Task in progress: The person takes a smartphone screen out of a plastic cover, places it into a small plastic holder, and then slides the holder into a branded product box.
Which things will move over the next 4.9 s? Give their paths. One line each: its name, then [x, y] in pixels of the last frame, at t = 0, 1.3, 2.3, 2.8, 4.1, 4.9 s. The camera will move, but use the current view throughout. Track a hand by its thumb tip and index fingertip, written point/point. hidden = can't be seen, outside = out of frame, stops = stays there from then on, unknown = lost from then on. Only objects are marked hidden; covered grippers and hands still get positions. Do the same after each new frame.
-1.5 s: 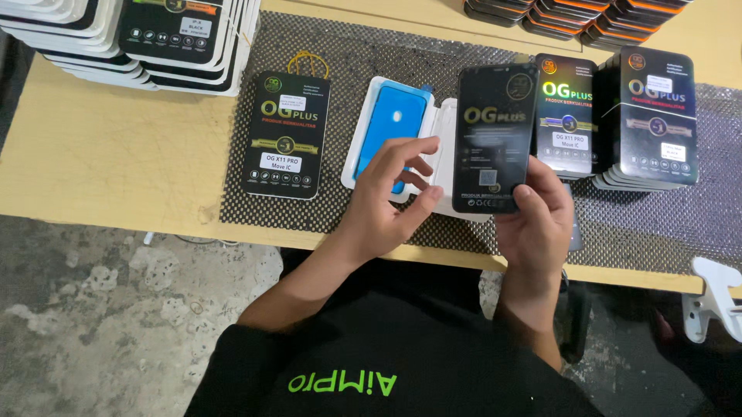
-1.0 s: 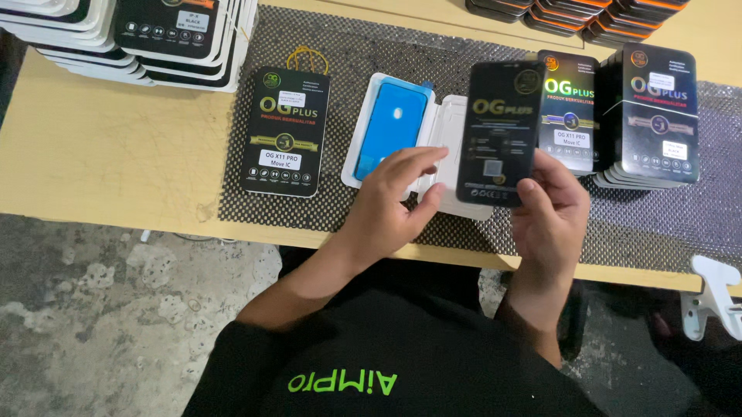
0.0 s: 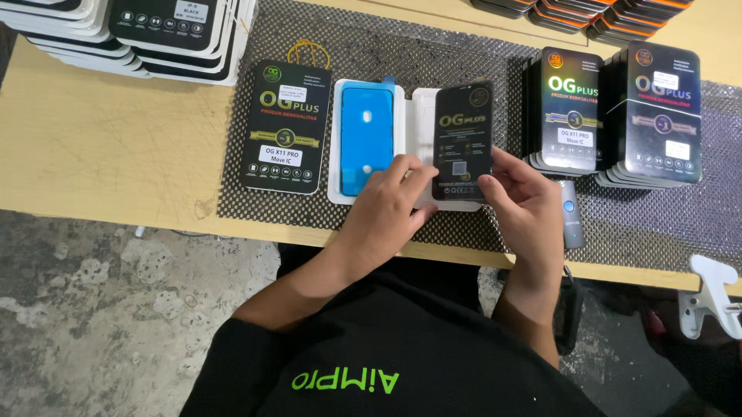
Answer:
black OG Plus product box: [406, 144] [406, 145] [406, 145] [407, 143] [448, 145] [449, 145]
black smartphone screen: [463, 141] [449, 144] [447, 149] [445, 149] hidden hidden
left hand: [433, 207]/[436, 174] [427, 204]/[433, 164] [439, 207]/[437, 180] [387, 202]/[369, 173] [450, 226]/[460, 178] [460, 248]/[461, 182]
right hand: [483, 178]/[487, 148] [466, 177]/[481, 145] [455, 186]/[473, 147] [449, 191]/[461, 149] [471, 179]/[478, 149] [466, 180]/[473, 152]

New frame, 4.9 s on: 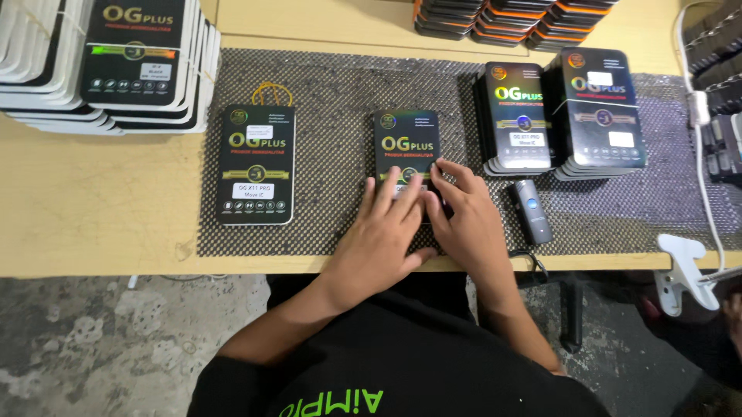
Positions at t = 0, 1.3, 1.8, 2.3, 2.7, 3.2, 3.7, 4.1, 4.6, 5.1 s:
black OG Plus product box: [407, 164] [409, 182] [449, 149] [506, 121] [521, 117] [520, 108] [520, 119] stops
black OG Plus product box with extra sticker: [257, 164] [257, 164] [257, 164] [257, 164] [257, 164] [257, 164] [255, 171] [256, 167] [390, 161] [397, 172]
left hand: [431, 259]/[423, 197] [411, 263]/[409, 186] [421, 283]/[424, 203] [423, 279]/[426, 212] [425, 276]/[430, 216] [370, 245]/[368, 207] [304, 222]/[259, 174] [302, 209]/[269, 171] [412, 222]/[408, 186] [422, 235]/[409, 186]
right hand: [428, 195]/[431, 168] [390, 232]/[416, 173] [427, 198]/[448, 146] [473, 160]/[502, 121] [488, 146]/[517, 117] [487, 151]/[509, 120] [427, 201]/[429, 174] [374, 226]/[370, 202] [423, 198]/[423, 164] [424, 199]/[432, 165]

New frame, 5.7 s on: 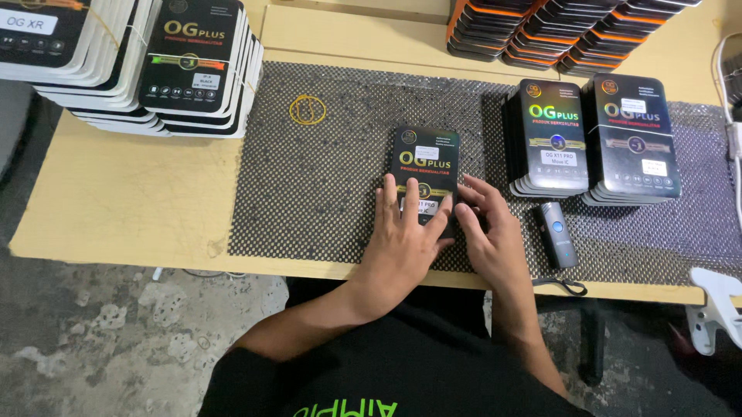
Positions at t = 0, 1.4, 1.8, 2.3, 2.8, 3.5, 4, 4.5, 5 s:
black OG Plus product box with extra sticker: [422, 183] [393, 176] [404, 189] [413, 190] [413, 190] [413, 190] [405, 185] [406, 185] [399, 184]
blue adhesive sheet: hidden [430, 178] [451, 171] [376, 185] [376, 192] [376, 190] [371, 179] stops
left hand: [454, 241]/[447, 197] [332, 208]/[337, 179] [370, 210]/[359, 202] [348, 200]/[352, 181] [360, 207]/[360, 185] [371, 213]/[356, 179] [365, 212]/[353, 157] [385, 211]/[368, 162] [433, 238]/[435, 211]
right hand: [459, 205]/[463, 174] [434, 223]/[445, 185] [457, 208]/[462, 179] [375, 241]/[360, 217] [380, 246]/[379, 234] [425, 229]/[423, 213] [453, 221]/[464, 186] [468, 181]/[476, 157] [455, 140]/[461, 138]

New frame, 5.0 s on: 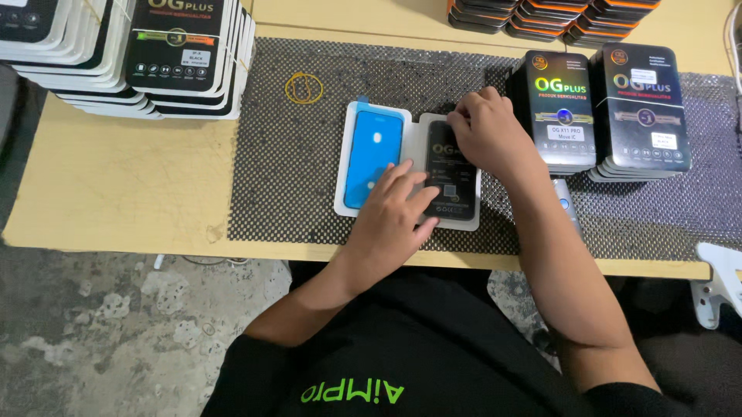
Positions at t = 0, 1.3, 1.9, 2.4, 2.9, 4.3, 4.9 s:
black smartphone screen: [452, 170] [456, 166] [417, 153] [428, 158] [442, 182] [448, 184] [449, 180]
clear printed protective film: [452, 170] [455, 167] [420, 201] [466, 239] [467, 241] [461, 233] [454, 232]
left hand: [434, 219]/[435, 192] [436, 239]/[439, 213] [415, 217]/[409, 196] [417, 222]/[409, 197] [397, 222]/[395, 222] [394, 206]/[396, 165] [383, 193]/[385, 157]
right hand: [454, 118]/[461, 116] [501, 109]/[516, 104] [429, 234]/[435, 234] [527, 258]/[530, 254] [539, 240]/[541, 240] [528, 241]/[532, 240] [518, 248]/[525, 243]

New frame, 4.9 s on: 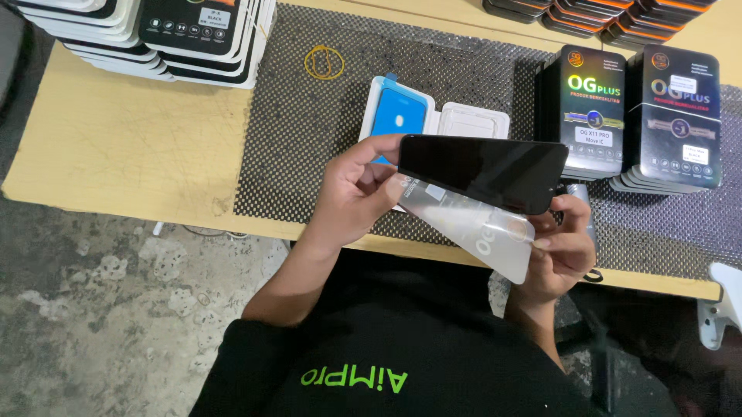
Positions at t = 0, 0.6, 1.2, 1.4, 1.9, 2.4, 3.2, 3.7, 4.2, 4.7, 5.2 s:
black smartphone screen: [482, 171] [480, 174] [464, 175] [460, 176] [454, 189] [455, 191] [461, 189] [465, 187] [463, 186] [465, 185] [464, 177]
clear printed protective film: [468, 227] [463, 226] [471, 177] [466, 179] [455, 190] [456, 193] [461, 179] [463, 182] [463, 189] [470, 198] [464, 177]
left hand: [402, 179]/[408, 141] [401, 176]/[409, 145] [398, 178]/[397, 149] [394, 171]/[392, 149] [389, 163]/[391, 160] [393, 166]/[392, 168] [395, 170]/[396, 167] [392, 168]/[394, 161] [393, 167]/[393, 158] [396, 167]/[395, 162] [403, 172]/[402, 158]
right hand: [534, 250]/[541, 245] [528, 255]/[534, 250] [541, 203]/[547, 204] [539, 207]/[554, 200] [524, 219]/[534, 219] [531, 218]/[533, 217] [549, 189]/[551, 187] [556, 199]/[558, 199] [556, 208]/[555, 219] [557, 224]/[557, 240] [567, 193]/[566, 212]

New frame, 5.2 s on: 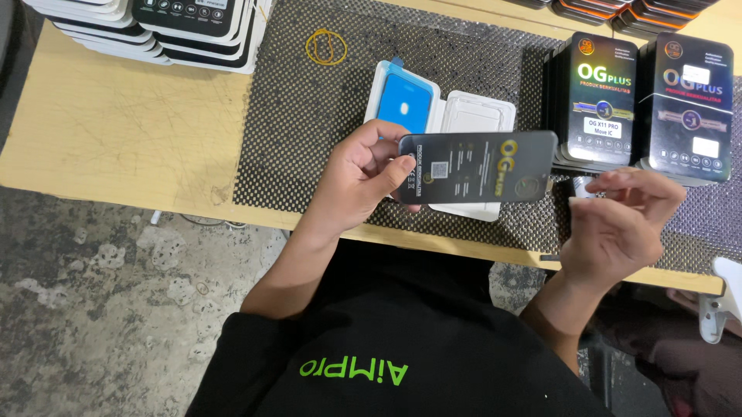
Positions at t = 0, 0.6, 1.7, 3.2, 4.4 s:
black smartphone screen: [475, 168] [475, 137] [501, 166] [483, 161] [484, 174]
clear printed protective film: [475, 168] [475, 137] [501, 166] [497, 175] [499, 182]
left hand: [412, 162]/[411, 148] [424, 174]/[413, 135] [443, 210]/[437, 162] [450, 203]/[457, 173] [444, 214]/[458, 171]
right hand: [580, 186]/[578, 204] [462, 245]/[467, 181] [595, 158]/[587, 148] [594, 169]/[600, 171] [596, 165]/[596, 167]

